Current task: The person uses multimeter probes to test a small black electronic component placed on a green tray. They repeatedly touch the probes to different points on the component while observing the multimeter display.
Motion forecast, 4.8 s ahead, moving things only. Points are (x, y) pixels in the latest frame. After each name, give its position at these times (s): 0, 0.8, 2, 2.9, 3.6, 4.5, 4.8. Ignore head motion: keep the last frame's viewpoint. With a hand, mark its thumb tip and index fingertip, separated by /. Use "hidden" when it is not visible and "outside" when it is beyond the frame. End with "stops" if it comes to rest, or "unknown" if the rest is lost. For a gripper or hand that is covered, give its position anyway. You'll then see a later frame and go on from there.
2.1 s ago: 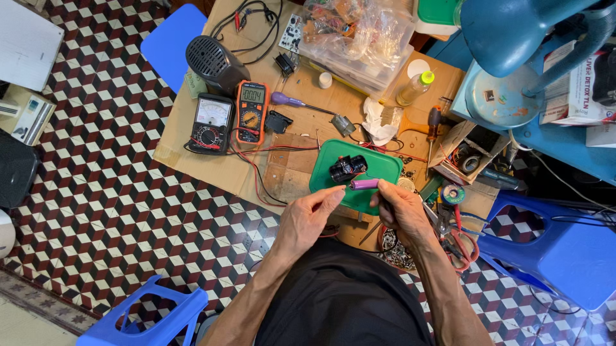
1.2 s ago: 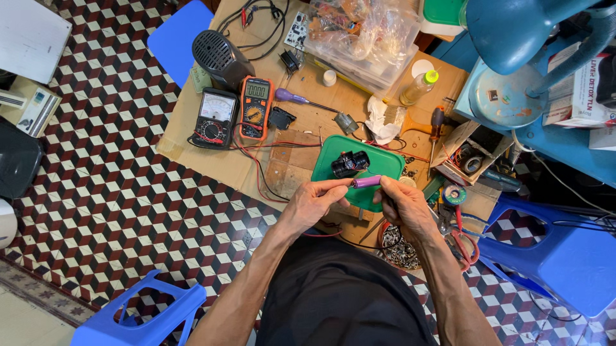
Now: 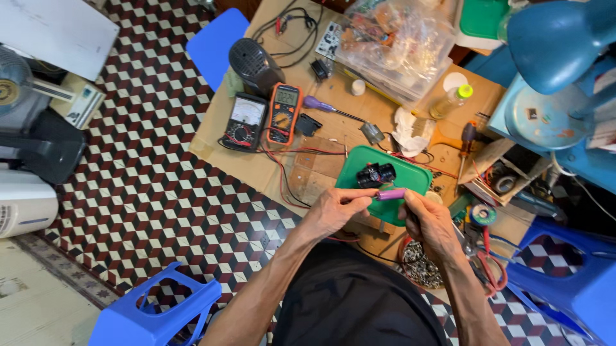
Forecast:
purple cylindrical battery: (391, 194) (388, 194) (387, 201) (379, 201) (379, 201) hidden hidden
small black electronic component: (375, 175) (375, 175) (375, 175) (375, 175) (387, 174) stops
red multimeter probe: (371, 197) (365, 197) (333, 196) (400, 202) (398, 198) (407, 201) (407, 201)
black multimeter probe: (412, 219) (410, 218) hidden (410, 215) (401, 212) (410, 212) (408, 212)
left hand: (366, 200)/(374, 193) (364, 200)/(374, 192) (346, 190)/(347, 188) (361, 202)/(356, 160) (368, 194)/(386, 161) (374, 192)/(388, 165) (374, 191)/(389, 165)
right hand: (411, 195)/(398, 203) (408, 196)/(394, 195) (406, 200)/(411, 189) (398, 219)/(402, 205) (389, 205)/(393, 198) (401, 209)/(402, 204) (399, 207)/(401, 204)

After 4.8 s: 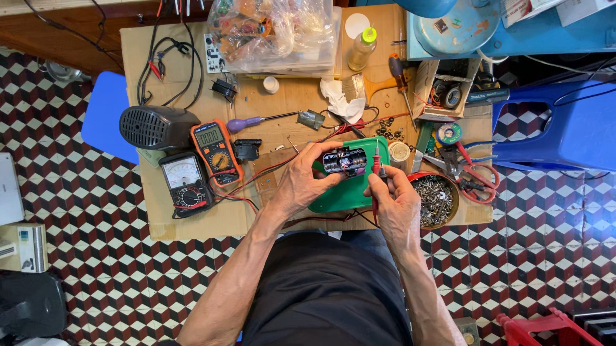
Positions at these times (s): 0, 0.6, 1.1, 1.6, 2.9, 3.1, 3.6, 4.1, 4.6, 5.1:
purple cylindrical battery: hidden hidden (347, 188) (351, 189) (385, 168) (386, 165) (388, 160) (381, 143) (382, 140) (390, 145)
red multimeter probe: (376, 165) (363, 174) (371, 176) (370, 181) hidden hidden hidden hidden hidden hidden
black multimeter probe: (383, 175) (371, 186) (379, 188) (381, 195) hidden hidden hidden hidden hidden hidden
right hand: (373, 177)/(372, 170) (354, 183)/(357, 169) (363, 188)/(363, 190) (358, 195)/(361, 191) (406, 173)/(397, 187) (405, 171)/(393, 177) (406, 168)/(391, 174) (401, 153)/(384, 159) (400, 153)/(384, 159) (406, 157)/(391, 164)

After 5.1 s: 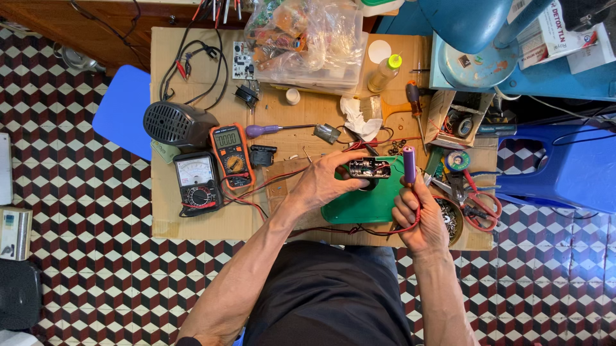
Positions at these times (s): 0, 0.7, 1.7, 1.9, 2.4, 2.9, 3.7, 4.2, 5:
purple cylindrical battery: (409, 164) (400, 192) (367, 200) (367, 198) stops
red multimeter probe: hidden hidden (394, 193) (395, 194) (395, 186) (385, 177) (388, 174) (378, 181) (391, 179)
black multimeter probe: hidden hidden (405, 202) (405, 203) (403, 198) (393, 189) (396, 186) (382, 195) (396, 190)
right hand: (423, 176)/(408, 182) (420, 191)/(415, 220) (386, 204)/(382, 201) (385, 203)/(381, 198) (381, 193)/(382, 186) (373, 182)/(371, 183) (377, 181)/(376, 181) (366, 189)/(376, 179) (375, 182)/(376, 184)

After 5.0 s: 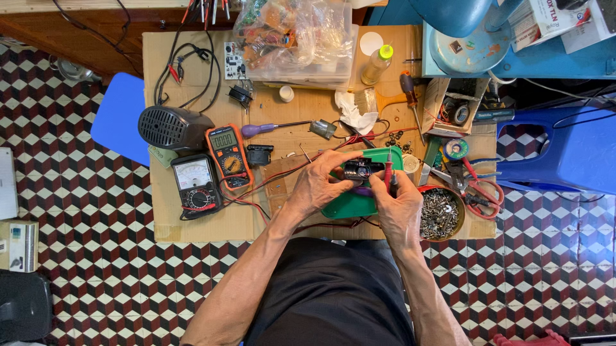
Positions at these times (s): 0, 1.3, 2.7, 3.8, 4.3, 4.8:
red multimeter probe: (389, 174) (395, 169) (389, 161) (394, 157) (386, 161) (389, 161)
black multimeter probe: (394, 185) (401, 179) (396, 177) (401, 170) (392, 176) (394, 176)
right hand: (373, 177)/(373, 179) (380, 172)/(375, 175) (379, 172)/(384, 173) (380, 166)/(384, 172) (376, 173)/(381, 171) (376, 172)/(380, 172)

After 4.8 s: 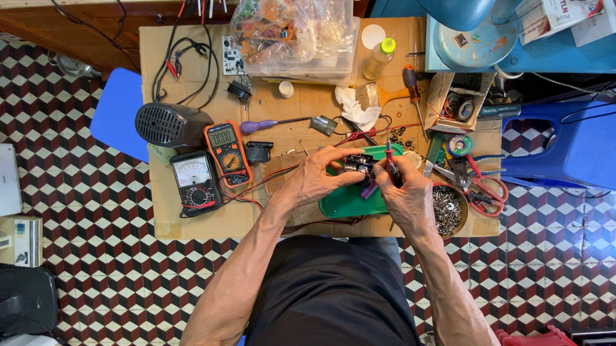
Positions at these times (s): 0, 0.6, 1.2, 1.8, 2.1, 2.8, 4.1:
small black electronic component: (360, 164) (358, 162) (358, 163) (371, 160) (374, 158) (369, 162) (368, 163)
red multimeter probe: (390, 158) (381, 159) (386, 158) (400, 147) (398, 151) (388, 151) (389, 151)
black multimeter probe: (395, 173) (389, 175) (391, 173) (402, 162) (401, 165) (390, 163) (391, 165)
left hand: (359, 180)/(362, 153) (356, 177)/(362, 149) (357, 178)/(360, 150) (377, 174)/(367, 143) (377, 172)/(367, 142) (375, 176)/(368, 144) (373, 175)/(368, 146)
right hand: (377, 168)/(381, 169) (371, 171)/(372, 168) (374, 168)/(379, 169) (388, 156)/(391, 158) (385, 157)/(390, 148) (378, 162)/(387, 156) (379, 161)/(390, 160)

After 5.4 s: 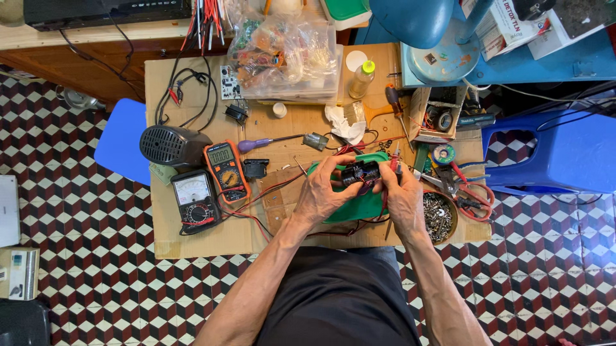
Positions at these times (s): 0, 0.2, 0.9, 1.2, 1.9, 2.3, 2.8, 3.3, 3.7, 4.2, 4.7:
red multimeter probe: (394, 166) (388, 169) (386, 169) (387, 168) (385, 168) (386, 170) (386, 169) (386, 169) (385, 169) (394, 183) (387, 185)
black multimeter probe: (399, 175) (393, 178) (392, 178) (392, 178) (392, 178) (393, 179) (392, 179) (392, 178) (391, 178) (408, 196) (411, 196)
right hand: (384, 165)/(376, 169) (378, 174)/(373, 172) (379, 174)/(372, 173) (378, 174)/(373, 171) (378, 174)/(372, 174) (379, 174)/(372, 175) (379, 175)/(372, 175) (379, 174)/(372, 174) (378, 174)/(371, 173) (392, 192)/(397, 173) (392, 192)/(389, 186)

